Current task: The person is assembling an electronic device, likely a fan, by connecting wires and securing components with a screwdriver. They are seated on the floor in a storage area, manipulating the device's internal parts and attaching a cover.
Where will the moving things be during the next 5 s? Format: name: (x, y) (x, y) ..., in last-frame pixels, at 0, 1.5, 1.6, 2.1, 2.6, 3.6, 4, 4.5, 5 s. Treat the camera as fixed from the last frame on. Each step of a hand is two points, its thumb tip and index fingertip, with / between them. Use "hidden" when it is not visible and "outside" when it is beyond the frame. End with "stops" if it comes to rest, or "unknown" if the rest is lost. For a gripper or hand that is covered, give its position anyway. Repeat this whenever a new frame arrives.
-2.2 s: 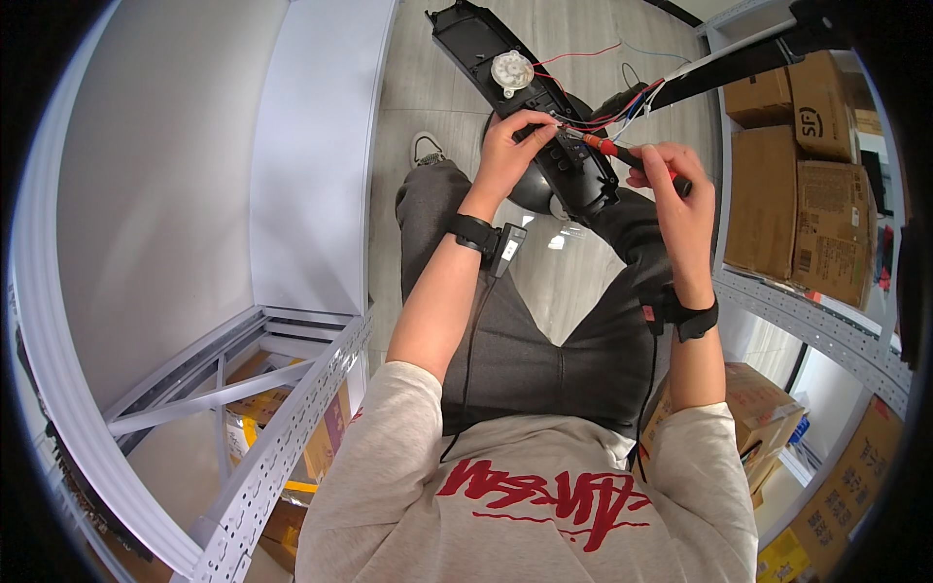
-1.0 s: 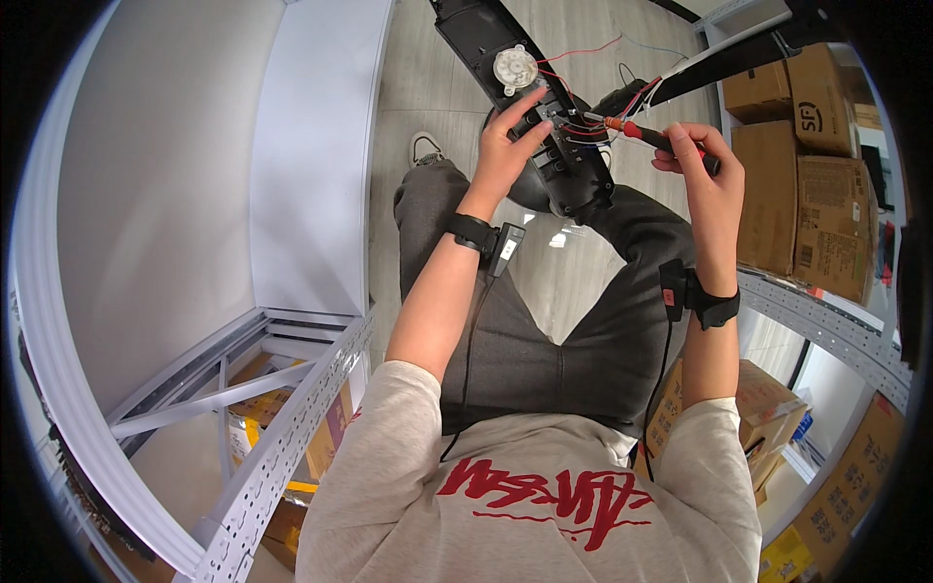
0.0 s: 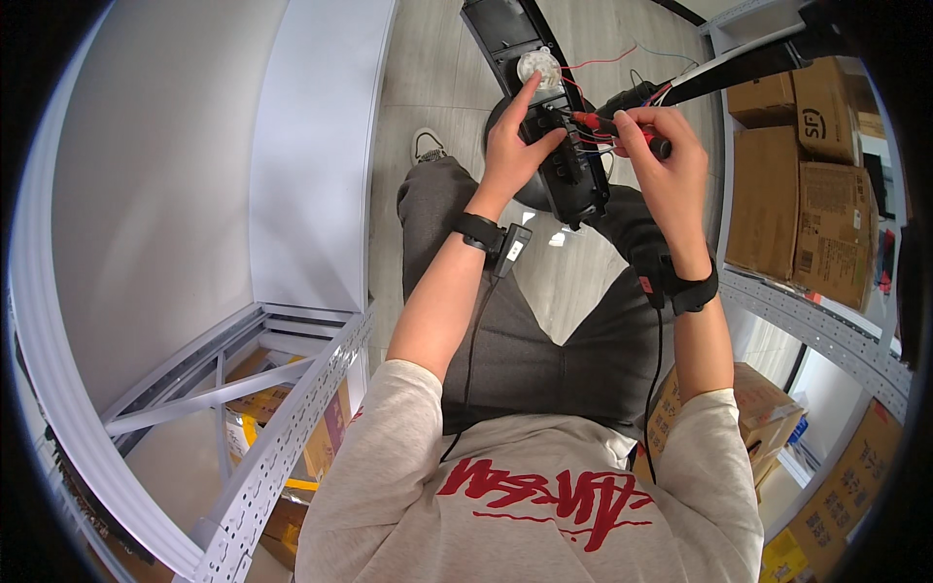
red and black screwdriver: (615, 128) (603, 108) stops
right hand: (621, 119)/(625, 119) (614, 109)/(639, 103) (619, 108)/(643, 103) (628, 104)/(654, 107) (635, 111)/(659, 110) (631, 111)/(657, 117) (636, 112)/(660, 119) (629, 110)/(657, 117) (626, 106)/(647, 107)

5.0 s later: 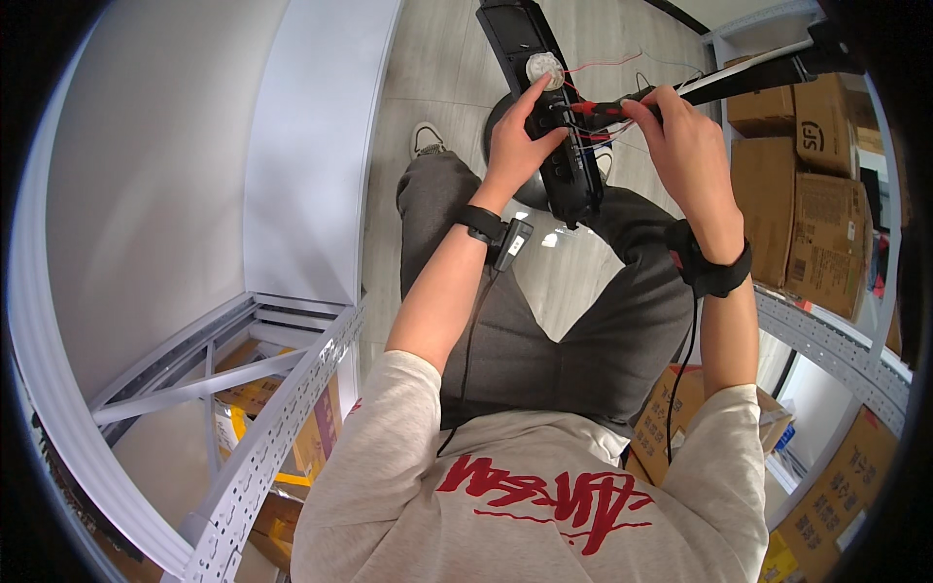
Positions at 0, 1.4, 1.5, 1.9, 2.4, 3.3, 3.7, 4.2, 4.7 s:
red and black screwdriver: (609, 108) (590, 57) (594, 58) (628, 118) (625, 131) (620, 137) (609, 143) (622, 144) (642, 186)
left hand: (564, 135)/(547, 78) (570, 135)/(560, 105) (569, 135)/(560, 108) (565, 127)/(555, 107) (557, 126)/(556, 116) (560, 130)/(565, 118) (558, 130)/(564, 118) (565, 135)/(560, 109) (560, 134)/(551, 103)
right hand: (631, 106)/(651, 108) (601, 63)/(617, 53) (610, 66)/(625, 57) (658, 129)/(669, 118) (652, 141)/(662, 131) (641, 147)/(655, 136) (625, 159)/(638, 140) (646, 158)/(659, 144) (662, 195)/(676, 185)

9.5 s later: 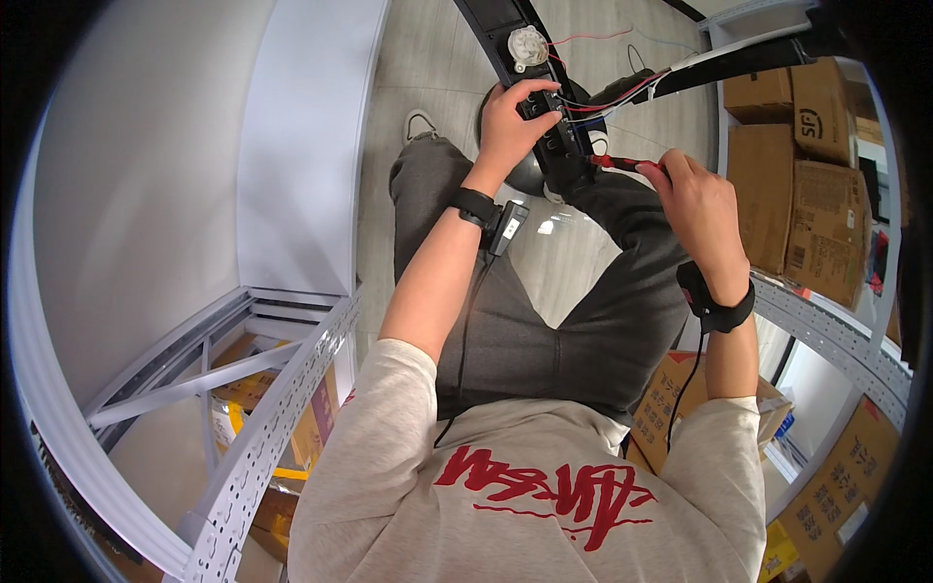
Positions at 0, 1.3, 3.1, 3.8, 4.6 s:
red and black screwdriver: (624, 163) (628, 169) (627, 172) (636, 169) (625, 112)
left hand: (559, 115)/(553, 86) (561, 117)/(556, 86) (563, 121)/(559, 83) (566, 122)/(486, 44) (569, 126)/(523, 66)
right hand: (651, 172)/(672, 171) (649, 170)/(661, 170) (648, 173)/(670, 182) (659, 172)/(682, 183) (646, 124)/(664, 122)

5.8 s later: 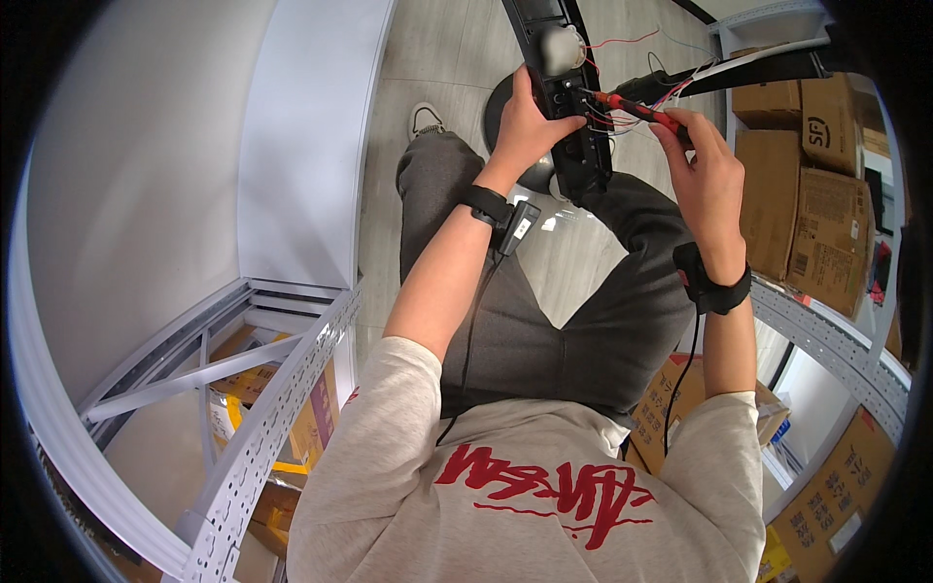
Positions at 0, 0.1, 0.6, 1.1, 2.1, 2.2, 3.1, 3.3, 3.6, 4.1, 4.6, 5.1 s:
red and black screwdriver: (637, 111) (637, 111) (637, 109) (634, 112) (632, 110) (634, 108) (653, 172) (651, 170) (648, 169) (647, 171) (645, 173) (638, 172)
black fan control panel cover: (561, 87) (561, 88) (561, 88) (561, 88) (558, 84) (559, 86) (541, 75) (542, 75) (543, 75) (543, 74) (547, 76) (555, 80)
left hand: (584, 124)/(540, 64) (584, 124)/(540, 64) (584, 123)/(540, 63) (580, 123)/(543, 67) (580, 122)/(539, 63) (580, 122)/(540, 63) (568, 102)/(522, 59) (568, 102)/(524, 60) (568, 103)/(523, 60) (569, 103)/(524, 60) (571, 106)/(525, 60) (571, 112)/(526, 59)
right hand: (659, 128)/(671, 115) (659, 128)/(671, 114) (658, 129)/(668, 111) (654, 130)/(667, 118) (654, 126)/(673, 124) (655, 126)/(675, 124) (678, 192)/(685, 176) stops

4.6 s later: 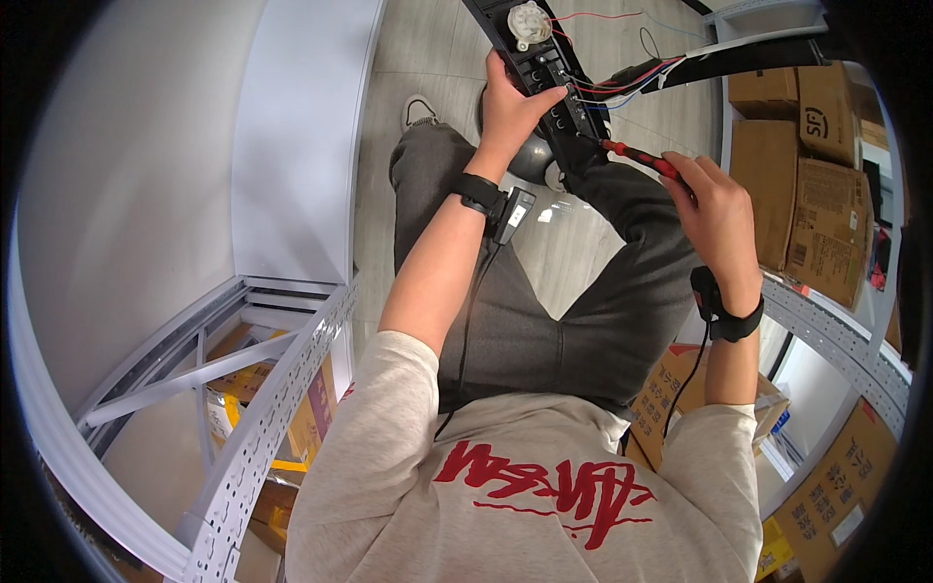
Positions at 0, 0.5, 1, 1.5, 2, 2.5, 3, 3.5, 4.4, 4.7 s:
red and black screwdriver: (641, 157) (634, 158) (638, 162) (742, 159) (745, 138) (730, 113) (710, 86) (701, 16) hidden hidden
black fan control panel cover: (539, 63) (547, 66) (541, 62) (517, 36) outside outside outside outside outside outside
black pedestal fan stand: (695, 67) (695, 67) (695, 67) (695, 67) (695, 67) (695, 67) (708, 43) (735, 82) (738, 93) (745, 104)
left hand: (564, 92)/(517, 47) (565, 99)/(517, 46) (565, 93)/(513, 45) (554, 85)/(495, 36) (561, 14)/outside (625, 2)/outside outside (627, 12)/outside (664, 31)/outside (682, 41)/outside
right hand: (669, 179)/(673, 161) (660, 177)/(674, 168) (663, 187)/(672, 173) (772, 169)/(763, 165) (776, 131)/(758, 113) (749, 94)/(735, 75) (725, 46)/(701, 31) (679, 20)/(668, 13) (678, 52)/(665, 47) (689, 56)/(677, 48)

